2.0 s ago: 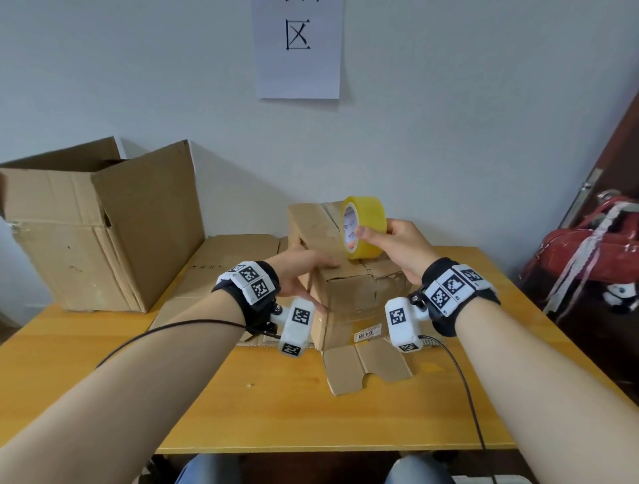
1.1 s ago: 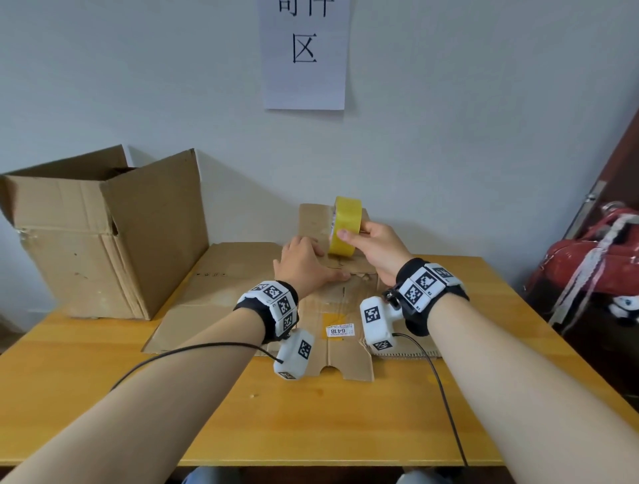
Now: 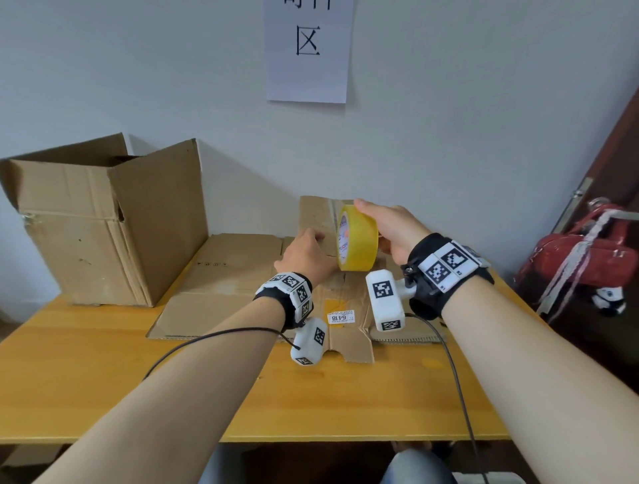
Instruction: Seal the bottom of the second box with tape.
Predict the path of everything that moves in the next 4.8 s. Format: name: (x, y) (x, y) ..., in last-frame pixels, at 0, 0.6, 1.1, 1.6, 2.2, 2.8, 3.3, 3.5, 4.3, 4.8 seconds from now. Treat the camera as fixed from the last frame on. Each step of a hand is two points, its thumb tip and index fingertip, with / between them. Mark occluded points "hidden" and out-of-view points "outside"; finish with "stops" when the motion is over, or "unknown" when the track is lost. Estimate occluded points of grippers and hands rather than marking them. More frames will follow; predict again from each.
yellow tape roll: (357, 239) (361, 262) (358, 283) (358, 290) (350, 303) (347, 307) stops
left hand: (345, 254)/(323, 235) (344, 252)/(327, 237) (338, 256)/(328, 238) (347, 259)/(336, 239) (332, 265)/(332, 235) (328, 245)/(325, 234) (327, 244)/(309, 220) (343, 241)/(328, 217) (346, 245)/(344, 233) (345, 237)/(343, 219)
right hand: (353, 200)/(355, 215) (350, 225)/(352, 246) (345, 246)/(348, 270) (343, 253)/(345, 272) (336, 274)/(343, 288) (389, 242)/(388, 239) (363, 246)/(378, 228) (357, 246)/(362, 222) (353, 245)/(349, 235) (354, 233)/(347, 225)

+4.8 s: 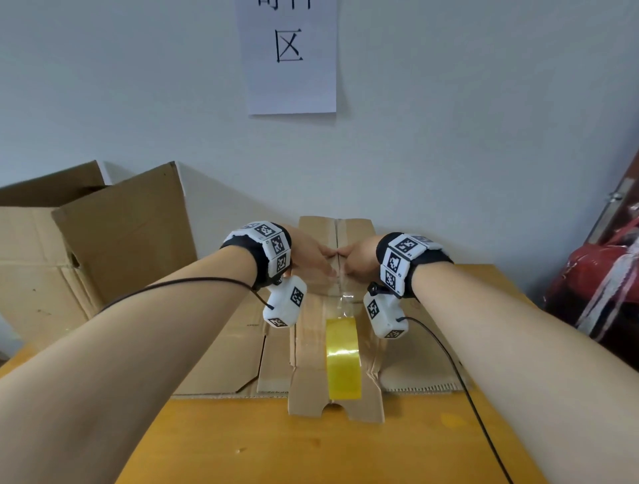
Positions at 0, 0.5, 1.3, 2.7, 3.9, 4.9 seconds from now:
yellow tape roll: (343, 358) (343, 358) (343, 358) (343, 358) (359, 397) (349, 371)
small cardboard box with white label: (338, 305) (338, 300) (348, 327) (348, 339) (345, 338) (339, 311)
left hand: (336, 274)/(336, 248) (333, 256)/(332, 233) (346, 295)/(334, 229) (351, 348)/(332, 313) (356, 343)/(367, 303) (356, 348)/(356, 301)
right hand: (349, 265)/(342, 254) (342, 257)/(345, 238) (354, 308)/(346, 230) (350, 350)/(352, 292) (346, 361)/(365, 385) (396, 341)/(405, 374)

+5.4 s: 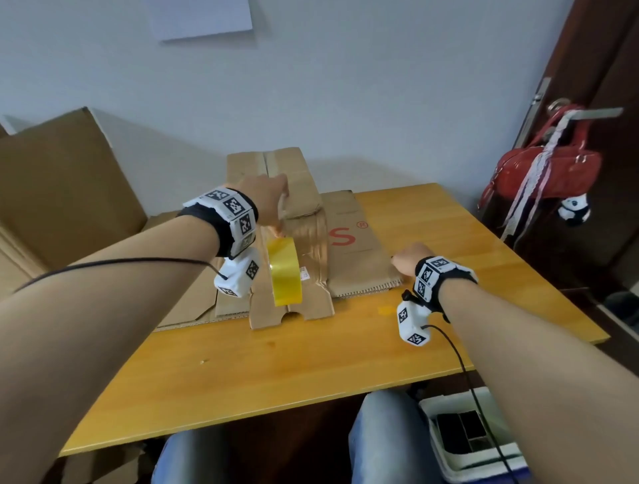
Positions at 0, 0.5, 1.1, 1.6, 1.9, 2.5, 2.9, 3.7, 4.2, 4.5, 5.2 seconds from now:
black-handled scissors: hidden (400, 267) (348, 194) (264, 171) (258, 165) (297, 190) (295, 202) (289, 215) (307, 213) (297, 211) (291, 216)
left hand: (282, 236)/(282, 194) (281, 239)/(282, 194) (291, 202)/(280, 184) (268, 184)/(260, 176) (259, 183)/(253, 184) (254, 225)/(251, 251) (278, 255)/(281, 274) (277, 257)/(286, 272) (275, 259)/(282, 274) (281, 261)/(288, 274) (278, 261)/(288, 274)
right hand: (398, 262)/(402, 270) (401, 270)/(408, 276) (346, 184)/(364, 173) (277, 150)/(291, 149) (265, 147)/(281, 149) (280, 164)/(291, 183) (276, 177)/(300, 184) (267, 195)/(291, 200) (285, 196)/(307, 200) (276, 188)/(297, 192) (267, 200)/(292, 202)

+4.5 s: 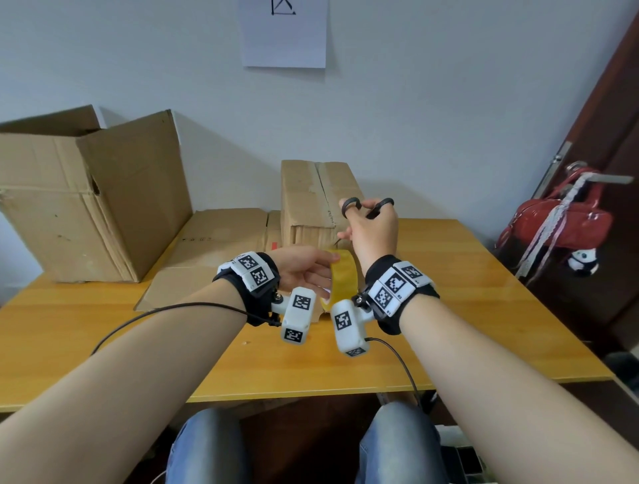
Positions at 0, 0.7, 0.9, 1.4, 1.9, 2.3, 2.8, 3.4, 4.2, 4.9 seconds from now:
black-handled scissors: (359, 220) (352, 224) (364, 223) (358, 221) (352, 224) (392, 231) (351, 222) (346, 224) stops
left hand: (338, 261)/(342, 273) (335, 261)/(339, 273) (333, 260)/(338, 272) (337, 262)/(342, 274) (333, 262)/(338, 274) (332, 264)/(335, 277) (332, 266)/(329, 275) (335, 264)/(339, 277) (335, 267)/(331, 279) (337, 271)/(334, 281)
right hand: (346, 198)/(362, 204) (336, 208)/(354, 212) (348, 207)/(363, 212) (343, 203)/(359, 207) (336, 205)/(353, 210) (379, 218)/(388, 222) (347, 201)/(349, 212) (336, 205)/(344, 213) (338, 208)/(337, 219) (336, 211)/(337, 216)

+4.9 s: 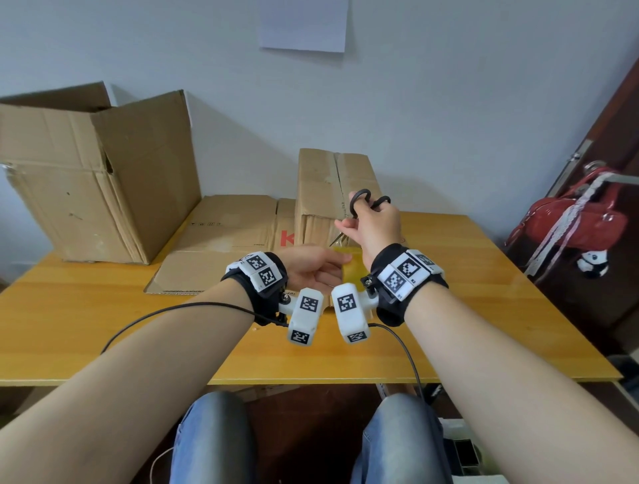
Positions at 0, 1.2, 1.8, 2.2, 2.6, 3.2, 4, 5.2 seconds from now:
yellow tape roll: (352, 273) (349, 272) (350, 271) (353, 274) (347, 276) (337, 284) (326, 292) (307, 316)
left hand: (352, 261)/(349, 271) (348, 262)/(346, 270) (351, 263)/(350, 273) (353, 262)/(355, 271) (347, 265)/(346, 272) (338, 268)/(336, 274) (330, 277)/(323, 281) (307, 303)/(297, 306)
right hand: (353, 201)/(353, 206) (365, 208)/(363, 205) (354, 206)/(349, 207) (335, 203)/(349, 207) (352, 205)/(347, 205) (350, 204)/(346, 201) (349, 206)/(342, 204) (338, 184)/(347, 197)

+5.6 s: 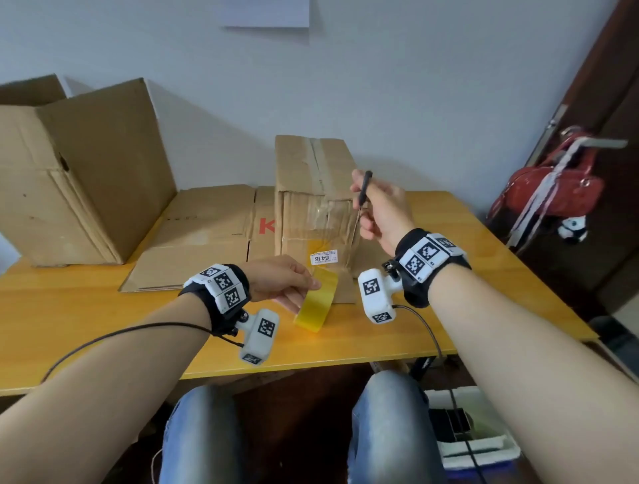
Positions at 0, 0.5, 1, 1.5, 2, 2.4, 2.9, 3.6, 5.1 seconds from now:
yellow tape roll: (316, 299) (397, 269) (419, 250) (438, 231) (455, 247) (457, 246) stops
black-handled scissors: (361, 200) (436, 262) (447, 263) (446, 269) (446, 269) hidden hidden hidden hidden
left hand: (319, 287)/(313, 294) (394, 260)/(390, 270) (417, 239)/(408, 253) (429, 227)/(427, 236) (426, 210)/(432, 210) (375, 162)/(382, 158) (302, 189)/(310, 182) (312, 196)/(320, 193) (311, 210)/(308, 221)
right hand: (353, 174)/(352, 192) (427, 249)/(437, 258) (448, 251)/(455, 266) (428, 220)/(430, 225) (456, 250)/(453, 247) (394, 206)/(394, 212) (354, 210)/(345, 228) (317, 212)/(315, 220) (318, 214)/(316, 220)

